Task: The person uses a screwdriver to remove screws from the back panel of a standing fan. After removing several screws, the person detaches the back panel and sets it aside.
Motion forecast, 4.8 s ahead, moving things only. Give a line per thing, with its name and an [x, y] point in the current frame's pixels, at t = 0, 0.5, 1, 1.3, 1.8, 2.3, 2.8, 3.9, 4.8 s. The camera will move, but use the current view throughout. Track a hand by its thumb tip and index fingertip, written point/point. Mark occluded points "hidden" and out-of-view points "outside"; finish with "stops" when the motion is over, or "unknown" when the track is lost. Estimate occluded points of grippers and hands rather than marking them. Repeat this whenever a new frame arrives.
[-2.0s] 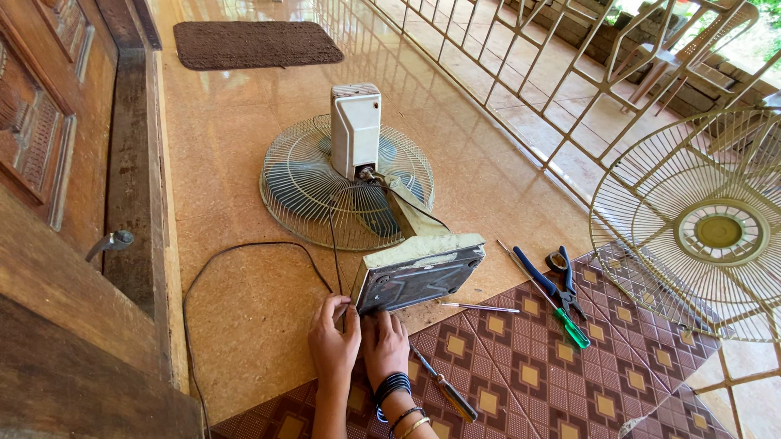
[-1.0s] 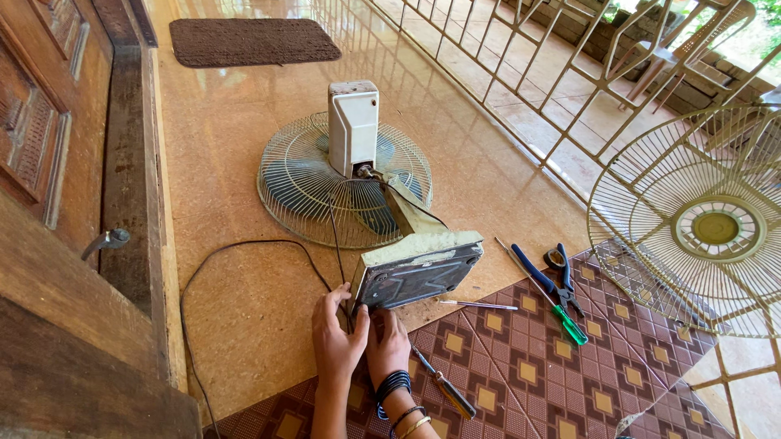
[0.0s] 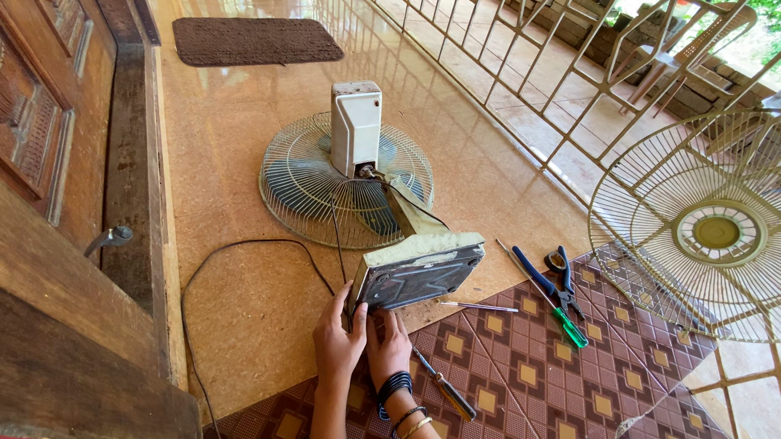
cream table fan with blue blades: [378, 196] [378, 196] [382, 195] [377, 195] [384, 194] [383, 182] [381, 181] [388, 191] [404, 191]
small screw with black rubber foot: hidden hidden [481, 296] [493, 247] [506, 222] [499, 168] [438, 183] [500, 276] [444, 292]
left hand: [363, 302]/[348, 283] [368, 302]/[348, 280] [369, 301]/[351, 287] [366, 301]/[352, 288] [379, 303]/[369, 293] [385, 310]/[387, 294] [375, 319]/[399, 310] [418, 320]/[423, 310] [437, 324]/[437, 321]
right hand: [369, 319]/[376, 311] [370, 322]/[376, 315] [478, 302]/[477, 292] [501, 255]/[491, 252] [511, 226]/[498, 226] [508, 172]/[494, 176] [447, 189]/[441, 182] [495, 280]/[492, 271] [444, 300]/[448, 295]

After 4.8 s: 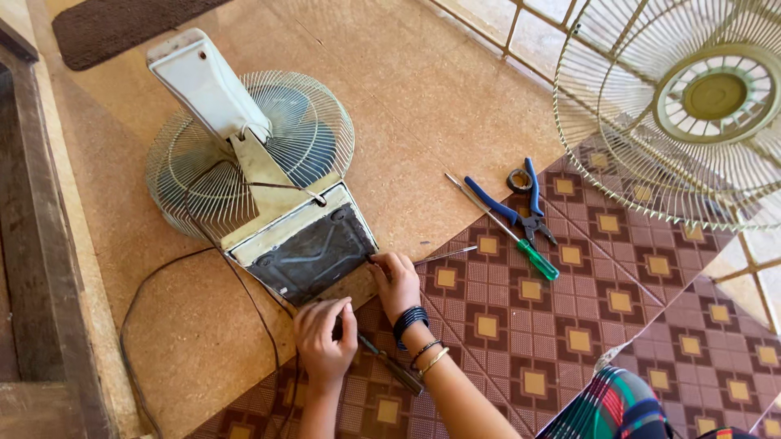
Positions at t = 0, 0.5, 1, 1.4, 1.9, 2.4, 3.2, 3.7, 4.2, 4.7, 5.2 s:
left hand: [345, 305]/[345, 301] [307, 266]/[246, 276] [345, 257]/[302, 269] [352, 253]/[337, 249] [355, 268]/[360, 245] [352, 264]/[362, 242] [352, 265]/[360, 243] [353, 265]/[360, 244] [352, 266]/[359, 245] [349, 266]/[358, 246] [322, 267]/[337, 257]
right hand: [372, 267]/[376, 260] [369, 268]/[373, 264] [368, 264]/[372, 259] [369, 267]/[370, 261] [367, 265]/[371, 258] [365, 266]/[371, 258] [361, 268]/[369, 263] [362, 269]/[372, 261] [363, 267]/[369, 258] [362, 268]/[371, 257] [365, 342]/[383, 320]

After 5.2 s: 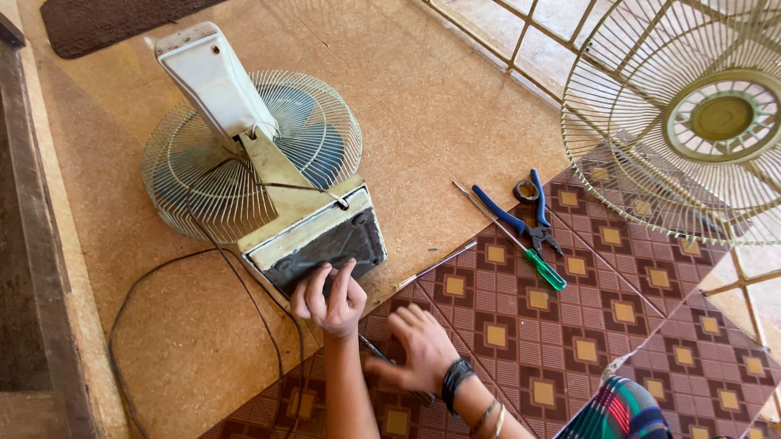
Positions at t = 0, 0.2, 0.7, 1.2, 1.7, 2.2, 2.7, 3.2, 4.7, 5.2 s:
brown-handled screwdriver: [383, 359] [393, 380] [441, 352] [437, 339] [431, 338] stops
left hand: [332, 274]/[349, 264] [329, 278]/[343, 271] [382, 296]/[384, 292] [393, 287]/[401, 288] [391, 286]/[399, 287] [395, 294]/[402, 290] [406, 297]/[409, 295] [405, 297]/[402, 296] [402, 294]/[403, 294] [408, 295]/[413, 300]
right hand: [375, 355]/[393, 331] [389, 389]/[402, 368] [436, 353]/[442, 348] [438, 350]/[446, 341] [432, 351]/[443, 338] [436, 355]/[446, 340] [425, 354]/[444, 338] [429, 350]/[449, 339] [433, 352]/[448, 342] [437, 354]/[445, 345]

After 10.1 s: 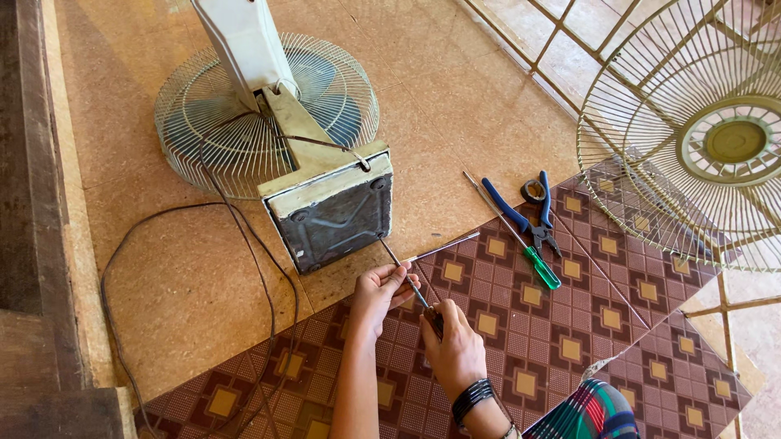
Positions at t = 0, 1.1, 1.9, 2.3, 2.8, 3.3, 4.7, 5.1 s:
left hand: [403, 268]/[412, 266] [406, 270]/[410, 268] [407, 271]/[412, 271] [403, 270]/[409, 265] [406, 267]/[411, 272] [402, 260]/[412, 265] [391, 207]/[372, 125] [385, 205]/[373, 131]
right hand: [423, 317]/[438, 316] [420, 314]/[430, 319] [421, 313]/[431, 319] [428, 308]/[419, 319] [419, 313]/[429, 311] [421, 312]/[430, 304] stops

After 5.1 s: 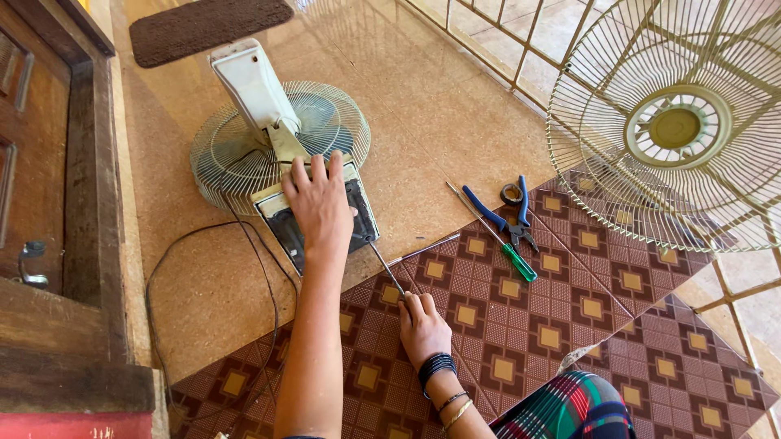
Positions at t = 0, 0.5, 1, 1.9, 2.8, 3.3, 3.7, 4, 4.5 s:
left hand: [353, 210]/[333, 151] [352, 213]/[332, 153] [346, 206]/[333, 154] [330, 198]/[329, 154] [335, 197]/[332, 151] [331, 192]/[333, 152] stops
right hand: [402, 304]/[406, 296] [398, 302]/[402, 300] [400, 303]/[414, 305] [387, 305]/[406, 308] [396, 297]/[406, 300] [385, 306]/[399, 308] [393, 293]/[385, 305] [383, 300]/[387, 309] [383, 298]/[389, 307]

